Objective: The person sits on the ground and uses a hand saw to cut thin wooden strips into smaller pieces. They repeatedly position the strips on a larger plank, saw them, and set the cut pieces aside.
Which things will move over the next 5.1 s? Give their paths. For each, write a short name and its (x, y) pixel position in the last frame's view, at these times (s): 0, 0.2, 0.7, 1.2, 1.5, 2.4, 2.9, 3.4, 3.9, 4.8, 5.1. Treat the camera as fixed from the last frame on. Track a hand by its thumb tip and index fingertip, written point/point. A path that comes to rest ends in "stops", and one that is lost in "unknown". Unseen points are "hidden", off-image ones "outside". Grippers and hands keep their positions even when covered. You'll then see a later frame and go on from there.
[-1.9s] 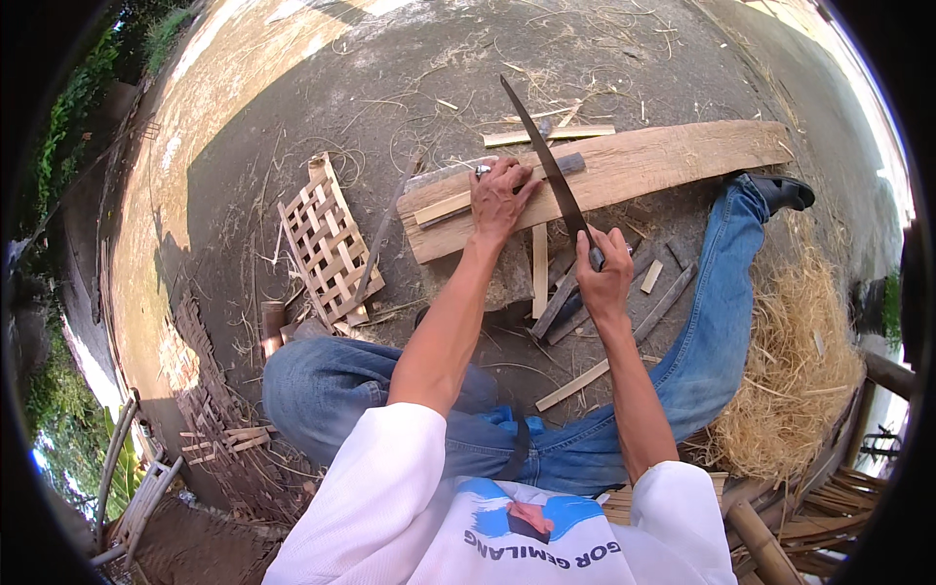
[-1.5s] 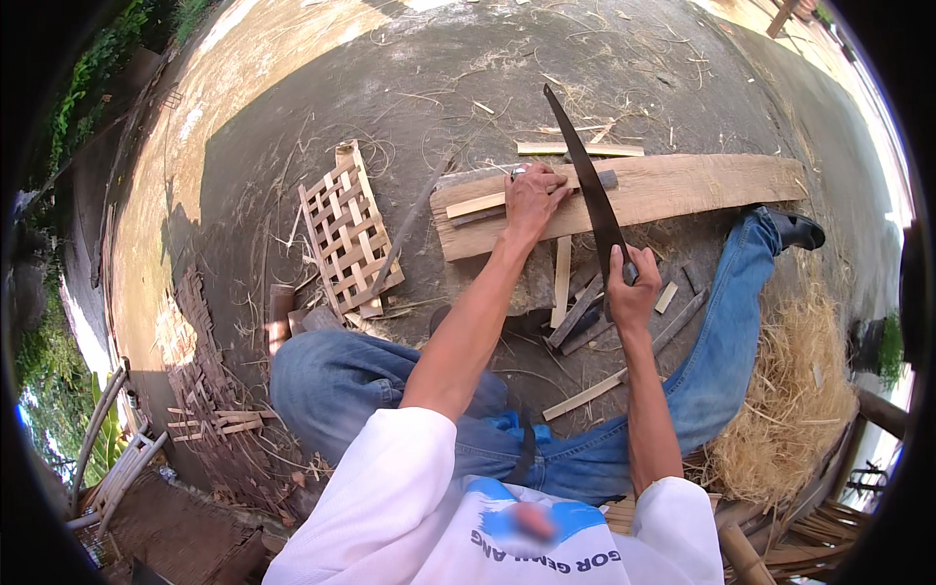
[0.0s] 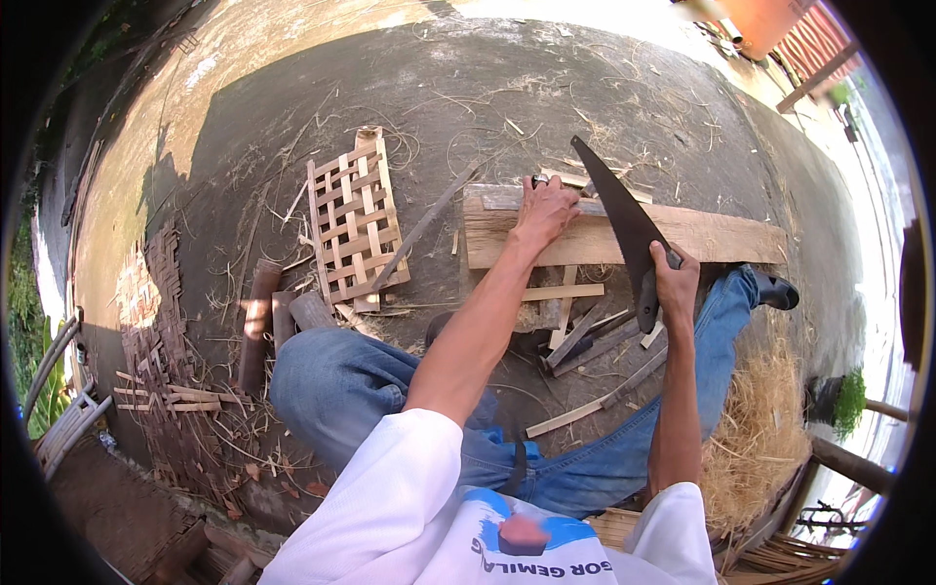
hand saw: (630, 227) (598, 231) (575, 226) (585, 231) (583, 272) (585, 215) (580, 222) (579, 220) (582, 196) (588, 207) (590, 209)
gray bamboo strip: (553, 203) (532, 213) (509, 216) (523, 217) (516, 218) (523, 213) (516, 217) (516, 217) (519, 197) stops
left hand: (575, 215)/(571, 204) (547, 217)/(544, 204) (540, 182)/(524, 190) (550, 181)/(534, 198) (541, 180)/(529, 201) (547, 176)/(534, 195) (537, 180)/(526, 199) (538, 178)/(527, 200) (546, 169)/(526, 190) (553, 167)/(537, 195) (550, 170)/(534, 199)
right hand: (651, 243)/(650, 246) (615, 267)/(616, 262) (584, 284)/(594, 262) (589, 293)/(596, 273) (588, 331)/(595, 312) (588, 272)/(593, 257) (590, 289)/(594, 279) (586, 277)/(591, 264) (592, 246)/(598, 227) (584, 269)/(599, 251) (595, 264)/(604, 244)

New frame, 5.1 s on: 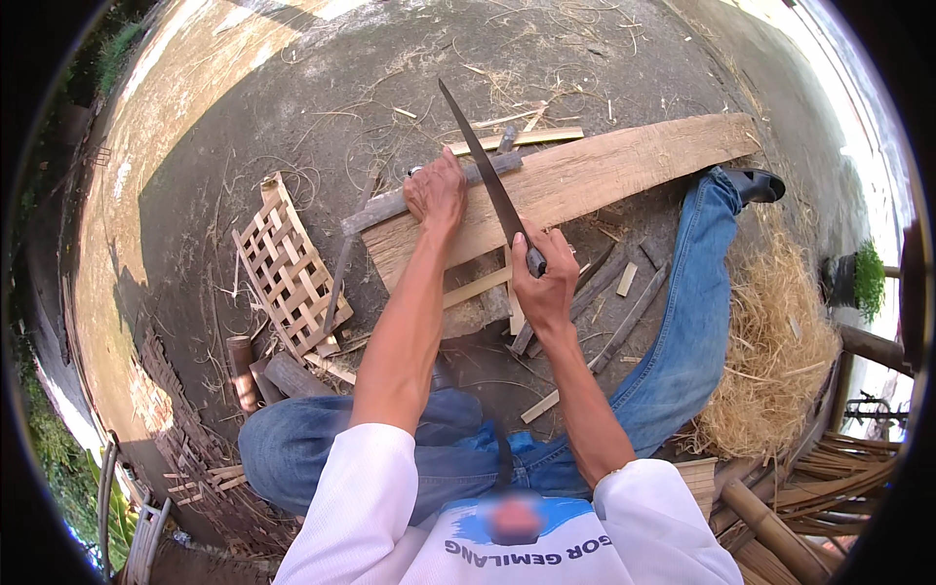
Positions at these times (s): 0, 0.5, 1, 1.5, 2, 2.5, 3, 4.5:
hand saw: (493, 183) (509, 237) (496, 193) (498, 202) (515, 251) (500, 202) (501, 210) (683, 292)
gray bamboo strip: (433, 192) (432, 194) (437, 189) (433, 192) (430, 193) (435, 191) (434, 193) (556, 328)
left hand: (447, 149)/(446, 184) (449, 151)/(448, 187) (454, 149)/(451, 172) (449, 152)/(446, 175) (450, 153)/(446, 178) (450, 150)/(447, 175) (450, 152)/(447, 178) (538, 244)/(528, 244)
right hand: (521, 242)/(523, 216) (535, 298)/(536, 270) (523, 263)/(526, 244) (531, 268)/(530, 252) (544, 308)/(545, 290) (526, 265)/(527, 249) (531, 278)/(533, 260) (698, 345)/(689, 342)

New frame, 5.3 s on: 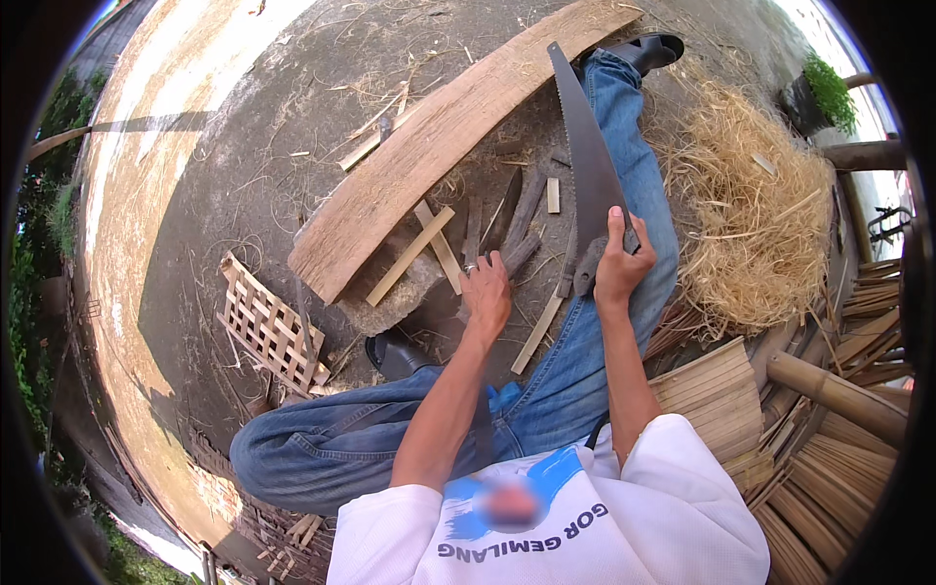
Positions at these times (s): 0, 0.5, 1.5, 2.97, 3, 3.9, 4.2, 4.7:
hand saw: (592, 175) (599, 174) (521, 203) (512, 186) stops
pale bamboo strip: (411, 256) (411, 256) (411, 256) (393, 207) (393, 206) (433, 204) (432, 202) (415, 212)
gray bamboo strip: (505, 271) (546, 319) (546, 319) (546, 319) (546, 319) hidden hidden hidden
gray bamboo strip: (521, 216) (523, 220) (391, 138) (370, 209) (371, 208) (387, 208) stops
left hand: (512, 283)/(495, 262) (515, 273)/(511, 268) (402, 181)/(376, 173) (342, 264)/(339, 267) (344, 262)/(341, 266) (358, 270)/(342, 266) (351, 262)/(340, 266) (352, 250)/(364, 268)
right hand: (620, 210)/(616, 214) (623, 212)/(620, 219) (534, 244)/(544, 248) (432, 175)/(431, 181) (434, 176)/(433, 182) (460, 166)/(457, 166) (460, 166)/(457, 164) (439, 168)/(431, 170)

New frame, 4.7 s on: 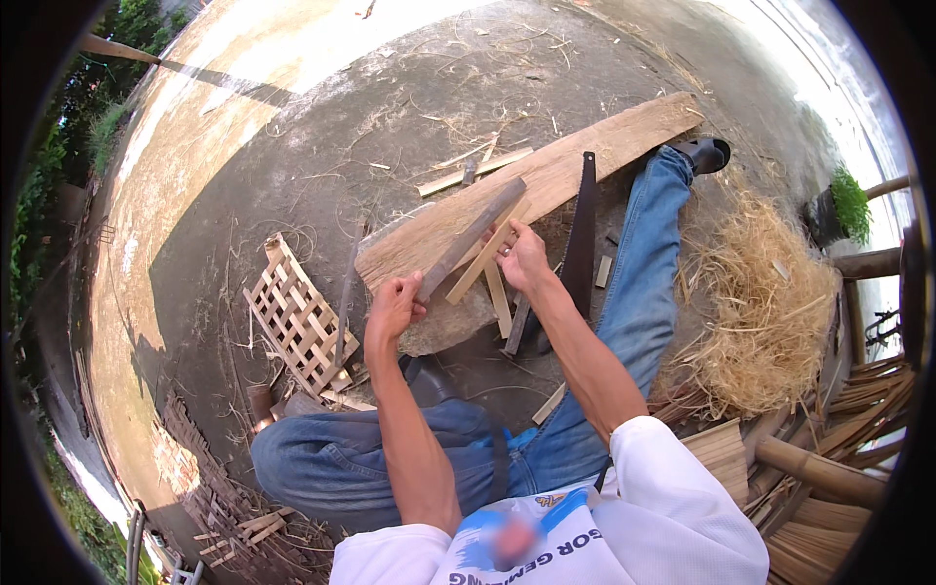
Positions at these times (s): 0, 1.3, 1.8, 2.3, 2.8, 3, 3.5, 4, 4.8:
pale bamboo strip: (487, 253) (490, 266) (486, 268) (486, 267) (487, 268) (487, 270) (476, 266) (437, 244) (402, 251)
gray bamboo strip: (471, 238) (470, 254) (477, 262) (479, 262) (480, 263) (480, 265) (483, 272) (471, 243) (428, 234)
left hand: (419, 272)/(420, 291) (475, 251)/(483, 241) (479, 261)/(482, 240) (482, 263)/(484, 238) (483, 263)/(487, 241) (482, 261)/(488, 243) (451, 243)/(463, 232) (394, 252)/(412, 249) (408, 226)/(406, 221)
right hand: (512, 220)/(504, 220) (488, 275)/(487, 243) (481, 284)/(484, 247) (482, 286)/(485, 248) (482, 288)/(485, 249) (482, 289)/(484, 249) (497, 270)/(502, 246) (459, 240)/(470, 238) (418, 236)/(425, 228)

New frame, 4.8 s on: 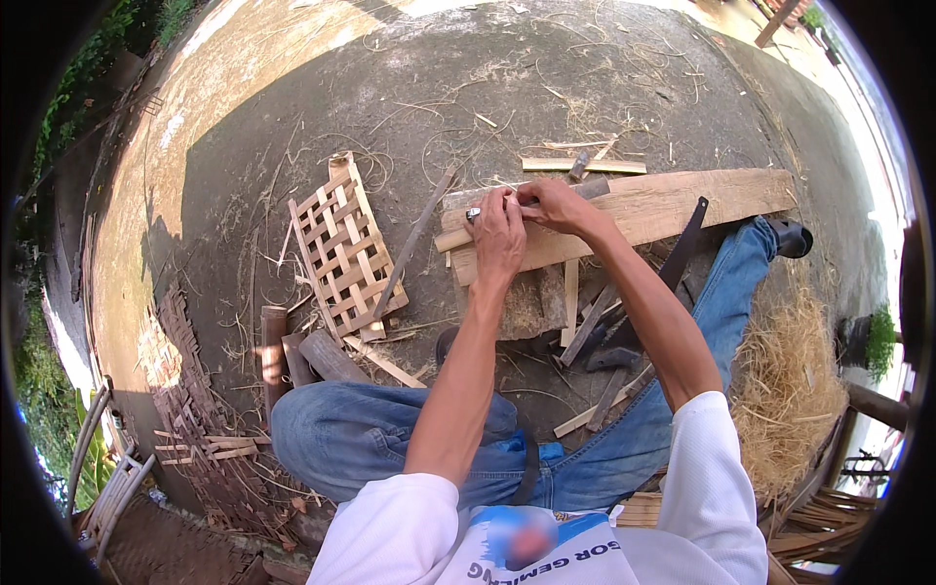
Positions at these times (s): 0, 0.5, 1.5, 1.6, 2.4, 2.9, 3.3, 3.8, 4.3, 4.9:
hand saw: (665, 281) (665, 281) (665, 281) (665, 281) (665, 281) (665, 281) (665, 281) (665, 281) (653, 299) (650, 300)
pale bamboo strip: (497, 222) (510, 225) (592, 219) (601, 221) (524, 219) (516, 220) (514, 223) (546, 254) (543, 365) (543, 365)
gray bamboo strip: (526, 212) (536, 225) (574, 231) (579, 234) (515, 230) (508, 233) (508, 234) (512, 228) stops
left hand: (513, 197)/(508, 190) (515, 191)/(512, 180) (560, 244)/(557, 256) (554, 241)/(551, 252) (442, 261)/(452, 232) (438, 271)/(453, 248) stops
right hand: (514, 211)/(521, 203) (521, 214)/(534, 215) (591, 212)/(574, 216) (590, 213)/(576, 216) (512, 215)/(513, 222) (504, 219)/(505, 226) (503, 222)/(508, 237) (527, 259)/(525, 273) (607, 335)/(625, 339) (624, 330)/(632, 334)

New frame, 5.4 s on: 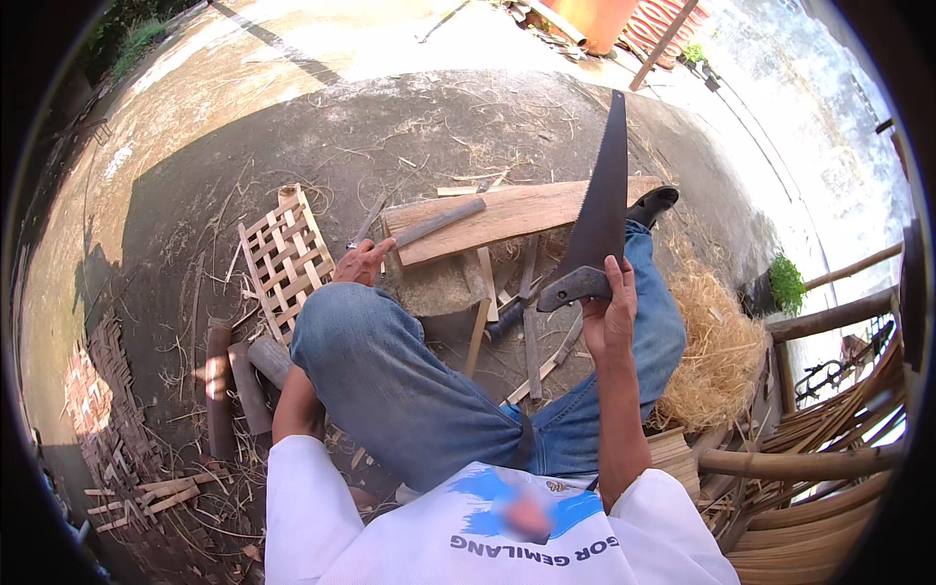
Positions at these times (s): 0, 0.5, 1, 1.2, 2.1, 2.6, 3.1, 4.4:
hand saw: (600, 219) (594, 206) (544, 186) (502, 198) (435, 259) (421, 260) (423, 260) (419, 244)
gray bamboo strip: (433, 224) (433, 224) (430, 228) (420, 232) (424, 232) (420, 234) stops
left hand: (382, 258)/(391, 241) (380, 260)/(390, 241) (377, 260)/(391, 242) (372, 260)/(390, 242) (378, 261)/(391, 243) (378, 264)/(392, 242) (381, 262)/(394, 241) (375, 231)/(370, 262)
right hand: (614, 264)/(613, 260) (628, 246)/(621, 241) (592, 228)/(573, 220) (561, 240)/(536, 236) (458, 328)/(460, 307) (450, 336)/(447, 309) (452, 332)/(448, 307) (441, 309)/(438, 290)

